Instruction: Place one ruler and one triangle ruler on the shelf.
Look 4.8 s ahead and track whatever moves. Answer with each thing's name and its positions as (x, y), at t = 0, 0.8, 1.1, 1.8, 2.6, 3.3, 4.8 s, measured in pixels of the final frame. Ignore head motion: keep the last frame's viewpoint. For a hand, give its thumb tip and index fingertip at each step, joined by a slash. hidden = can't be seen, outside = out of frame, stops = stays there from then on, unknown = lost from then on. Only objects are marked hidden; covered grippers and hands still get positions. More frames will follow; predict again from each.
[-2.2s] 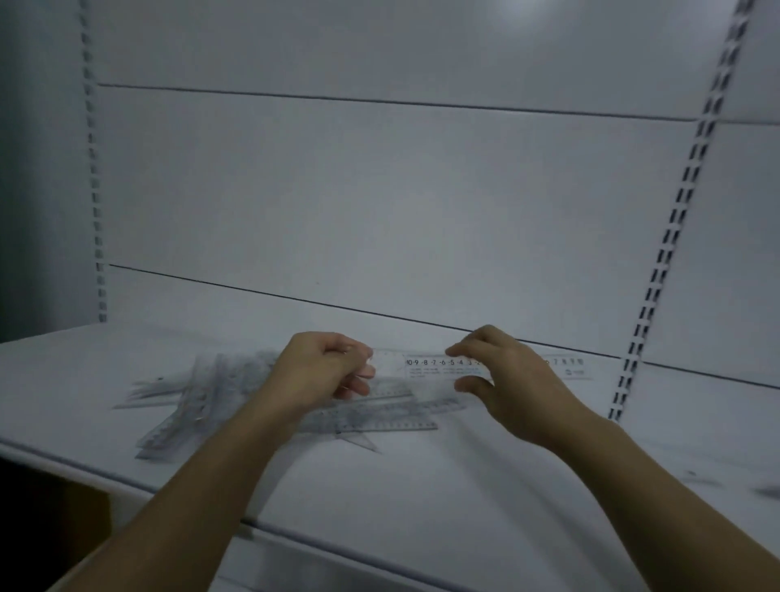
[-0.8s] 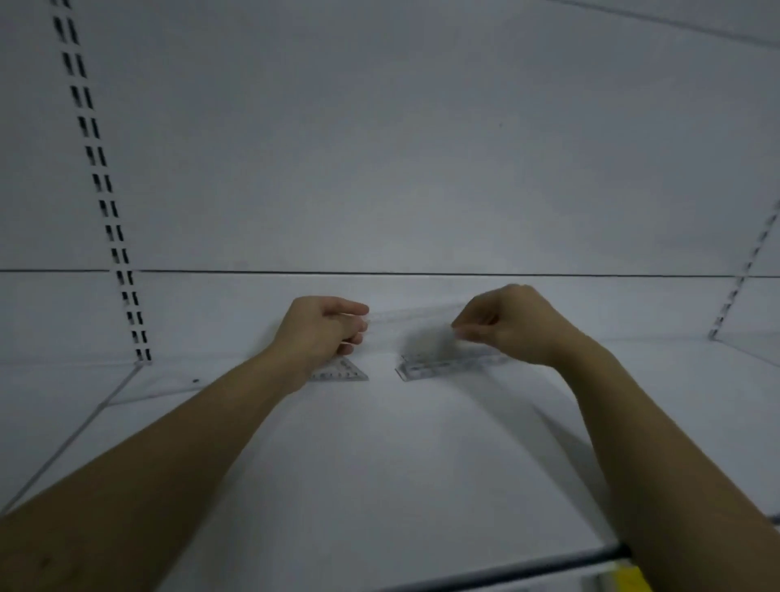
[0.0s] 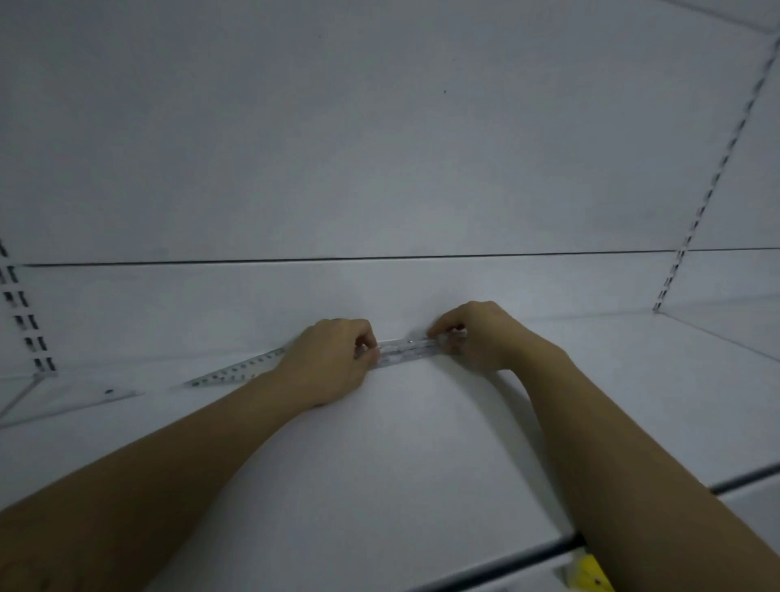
clear ruler with black markings: hidden hidden hidden hidden outside outside (406, 347)
left hand: (378, 350)/(374, 350) (235, 332)/(219, 283) outside unknown
right hand: (445, 341)/(431, 335) (280, 334)/(281, 266) outside outside outside outside (440, 339)/(418, 334)

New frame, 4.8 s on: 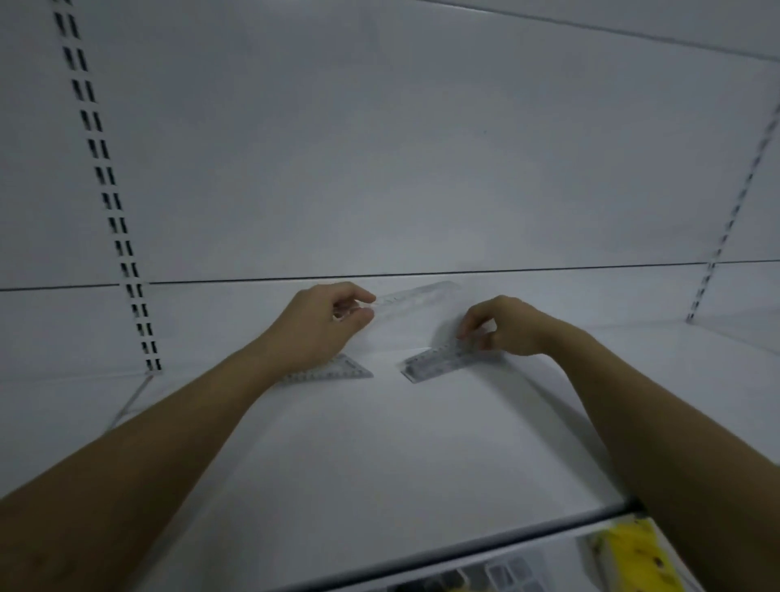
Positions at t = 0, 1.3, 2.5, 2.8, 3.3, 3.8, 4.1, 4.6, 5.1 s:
clear straight ruler: (402, 302) (447, 360) hidden hidden hidden hidden hidden hidden hidden
clear straight ruler: hidden hidden hidden hidden outside outside outside (18, 280) (348, 280)
clear ruler with bold numbers: hidden hidden hidden hidden outside outside outside (180, 339) (454, 321)
left hand: (371, 308)/(375, 299) (424, 341)/(414, 297) outside outside outside outside outside outside/(12, 303) (322, 313)/(321, 292)
right hand: (482, 346)/(462, 341) (445, 328)/(440, 296) outside outside outside outside outside (178, 294)/(184, 303) (481, 315)/(479, 300)

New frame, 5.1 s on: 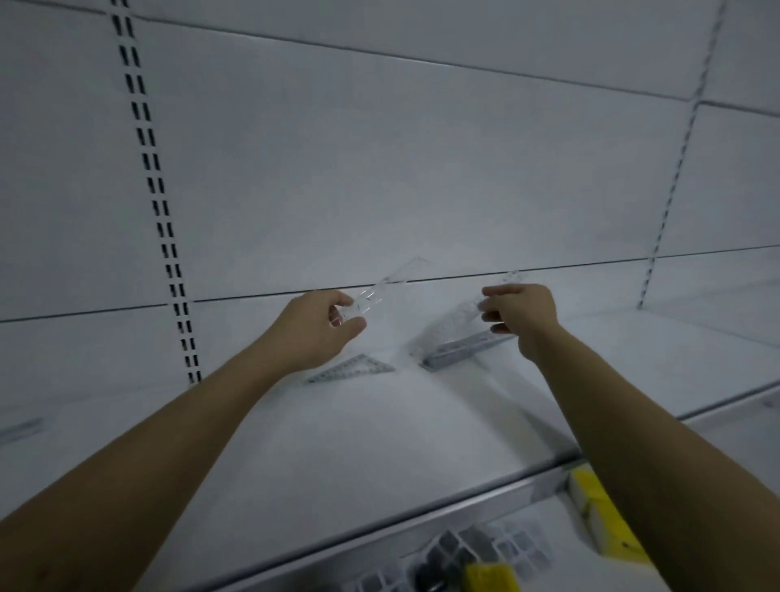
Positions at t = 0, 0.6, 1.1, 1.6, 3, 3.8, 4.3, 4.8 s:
clear straight ruler: (384, 286) (462, 309) (496, 334) (462, 353) hidden hidden hidden hidden
clear ruler with bold numbers: (466, 315) (469, 343) (496, 338) hidden hidden hidden hidden hidden
left hand: (362, 314)/(354, 298) (438, 326)/(435, 311) (476, 345)/(475, 333) (432, 333)/(415, 301) outside outside outside outside
right hand: (485, 309)/(482, 297) (509, 324)/(506, 330) (530, 296)/(523, 292) (442, 327)/(440, 281) outside outside outside outside

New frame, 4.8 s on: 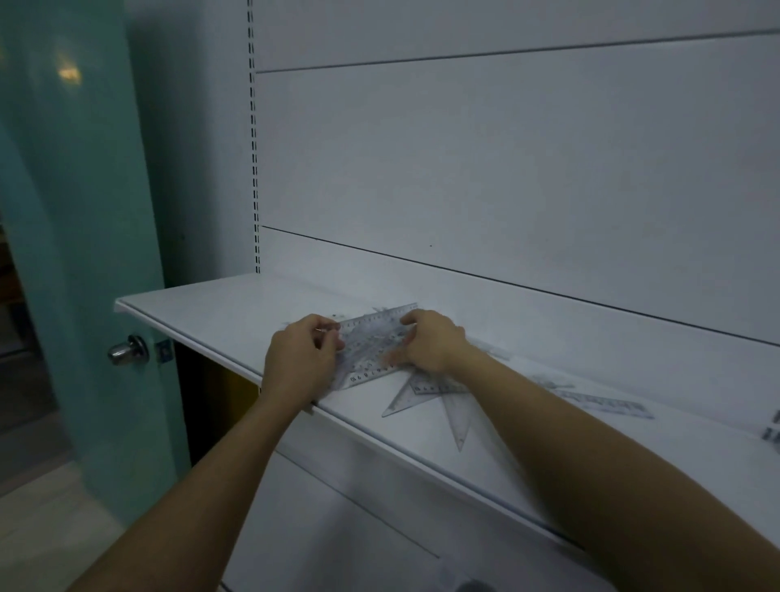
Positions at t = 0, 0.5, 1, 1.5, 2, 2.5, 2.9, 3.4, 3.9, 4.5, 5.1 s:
clear ruler with fine markings: (374, 322) (376, 323) (373, 321) (369, 324) (372, 303) (563, 277) outside outside outside outside outside
small clear triangle ruler: hidden (387, 353) (395, 338) (396, 321) (431, 282) (651, 300) outside outside outside outside outside
left hand: (333, 327)/(336, 325) (334, 330)/(340, 329) (330, 327)/(337, 325) (328, 326)/(334, 324) (324, 307)/(330, 306) (492, 284)/(499, 286) (765, 317)/(778, 321) outside outside outside outside
right hand: (378, 354)/(400, 323) (363, 364)/(396, 351) (418, 319)/(422, 320) (412, 306)/(417, 306) (444, 251)/(444, 252) (644, 303)/(643, 305) outside outside outside outside outside

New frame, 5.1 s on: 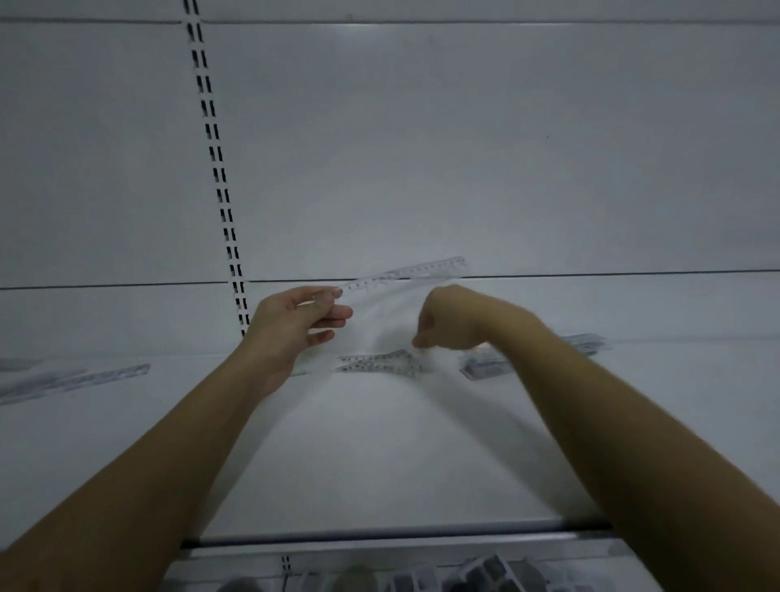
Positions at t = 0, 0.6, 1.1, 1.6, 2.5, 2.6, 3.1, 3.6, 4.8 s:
clear ruler with fine markings: (401, 277) (531, 325) (537, 347) (512, 353) hidden hidden hidden hidden hidden
left hand: (331, 296)/(341, 295) (496, 320)/(497, 324) (503, 345)/(502, 340) (420, 307)/(407, 275) outside outside outside outside outside
right hand: (415, 335)/(429, 337) (556, 343)/(544, 317) (549, 361)/(541, 335) (452, 314)/(453, 259) outside outside outside outside (4, 254)/(9, 251)

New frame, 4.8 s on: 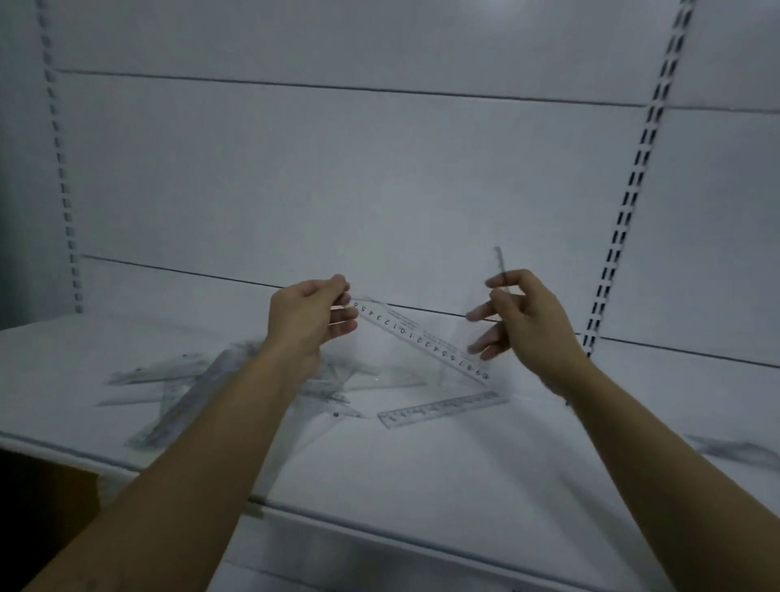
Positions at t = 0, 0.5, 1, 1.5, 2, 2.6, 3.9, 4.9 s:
clear ruler with bold numbers: (417, 338) (604, 383) (703, 380) (697, 377) outside outside hidden hidden
clear triangle ruler: (501, 283) (706, 374) outside (772, 459) (772, 459) (772, 459) (772, 459) hidden
left hand: (344, 277)/(350, 289) (558, 311)/(558, 323) (659, 319)/(664, 331) (654, 347)/(657, 355) outside outside (489, 414)/(442, 362) (209, 398)/(193, 376)
right hand: (496, 291)/(487, 287) (732, 383)/(716, 375) outside outside/(779, 407) outside outside (511, 400)/(500, 335) (343, 392)/(335, 376)

